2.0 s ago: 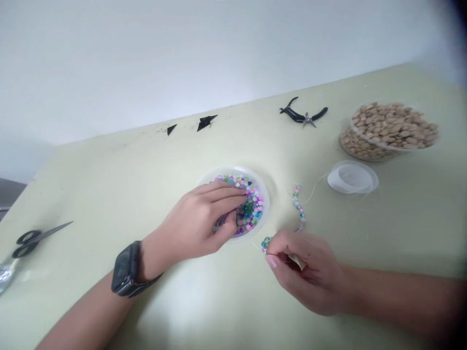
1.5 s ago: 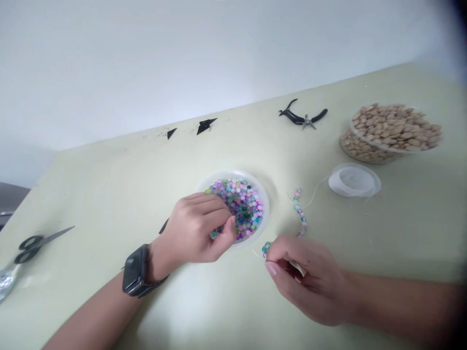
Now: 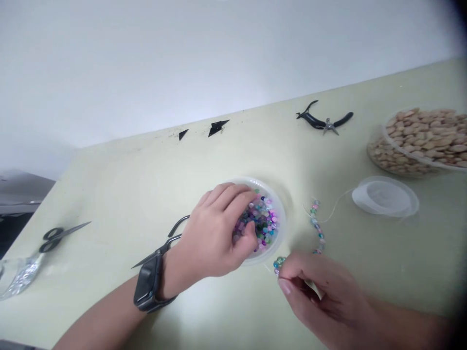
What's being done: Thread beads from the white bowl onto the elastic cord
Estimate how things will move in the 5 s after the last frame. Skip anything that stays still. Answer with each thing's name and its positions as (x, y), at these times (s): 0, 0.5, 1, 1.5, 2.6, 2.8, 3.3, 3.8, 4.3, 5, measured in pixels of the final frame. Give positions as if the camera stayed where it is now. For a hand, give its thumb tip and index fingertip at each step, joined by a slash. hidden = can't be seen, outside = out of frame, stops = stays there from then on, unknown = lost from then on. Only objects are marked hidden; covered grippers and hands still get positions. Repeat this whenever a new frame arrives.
left hand: (252, 225)/(258, 203) (249, 222)/(255, 226) (247, 227)/(255, 233) (251, 222)/(262, 208) (242, 232)/(250, 236) (240, 242)/(250, 241) (250, 239)/(252, 241) (255, 240)/(253, 240) (255, 240)/(252, 234) (252, 239)/(249, 235)

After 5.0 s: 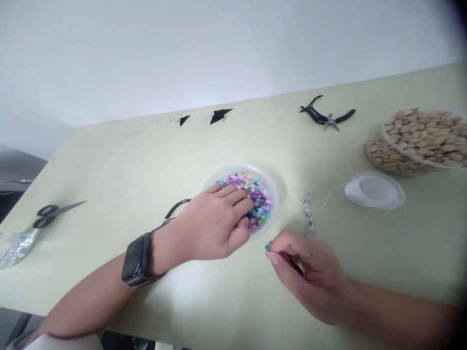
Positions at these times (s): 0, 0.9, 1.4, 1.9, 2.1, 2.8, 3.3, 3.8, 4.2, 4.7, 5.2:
white bowl of colorful beads: (239, 203) (234, 216) (230, 221) stops
left hand: (247, 221)/(244, 219) (245, 236)/(221, 244) (246, 234)/(215, 243) (249, 237)/(216, 244) (249, 238)/(216, 244) (250, 231)/(217, 242) (253, 230)/(217, 242) (258, 232)/(223, 239) (261, 235)/(228, 237) (247, 228)/(236, 231) (259, 235)/(229, 236)

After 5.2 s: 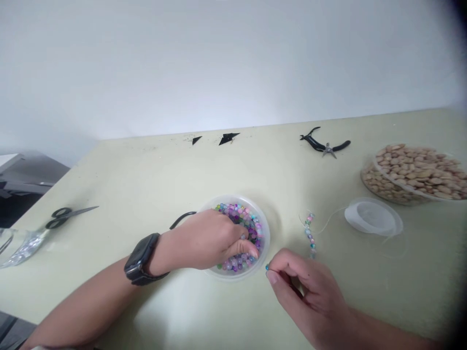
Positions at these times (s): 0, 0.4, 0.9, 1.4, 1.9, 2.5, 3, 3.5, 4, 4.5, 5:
elastic cord strung with beads: (312, 243) (313, 245) (312, 245) (313, 246) (312, 247) (314, 248) (314, 250) (315, 256) (273, 283) stops
left hand: (259, 250)/(230, 251) (260, 258)/(223, 254) (259, 244)/(234, 244) (254, 245)/(239, 239) (248, 242)/(240, 234) (233, 232)/(239, 227) (227, 233)/(244, 231) (220, 237)/(245, 231) (205, 213)/(214, 214) (212, 216)/(217, 217) (216, 215)/(224, 214)
right hand: (272, 271)/(282, 292) (271, 272)/(281, 292) (271, 273)/(282, 292) (271, 273)/(282, 291) (271, 273)/(282, 292) (271, 275)/(282, 292) (270, 275)/(283, 292) (269, 272)/(278, 287) (275, 262)/(284, 278) stops

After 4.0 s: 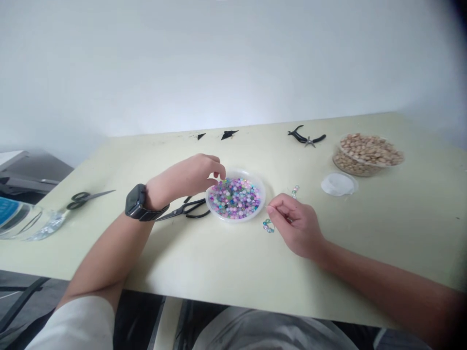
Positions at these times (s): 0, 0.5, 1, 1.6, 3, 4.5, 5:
small pale blue bead: hidden hidden hidden hidden (241, 175) (262, 201) (263, 204)
left hand: (217, 181)/(223, 183) (221, 184)/(224, 187) (224, 184)/(230, 184) (225, 182)/(227, 184) (246, 180)/(241, 173) (263, 206)/(261, 200) (265, 210)/(262, 204)

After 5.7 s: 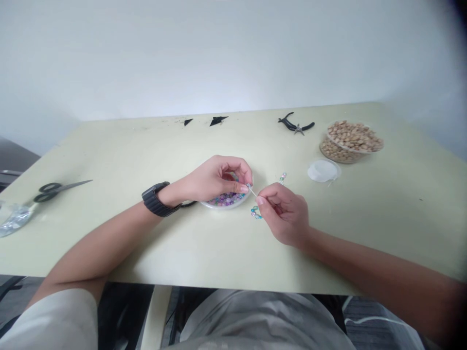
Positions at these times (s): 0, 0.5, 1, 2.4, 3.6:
small pale blue bead: (249, 186) (249, 186) (248, 186) (249, 189) (252, 195)
left hand: (250, 190)/(248, 186) (249, 190)/(248, 186) (249, 190)/(249, 185) (253, 195)/(250, 189) (253, 195)/(249, 196)

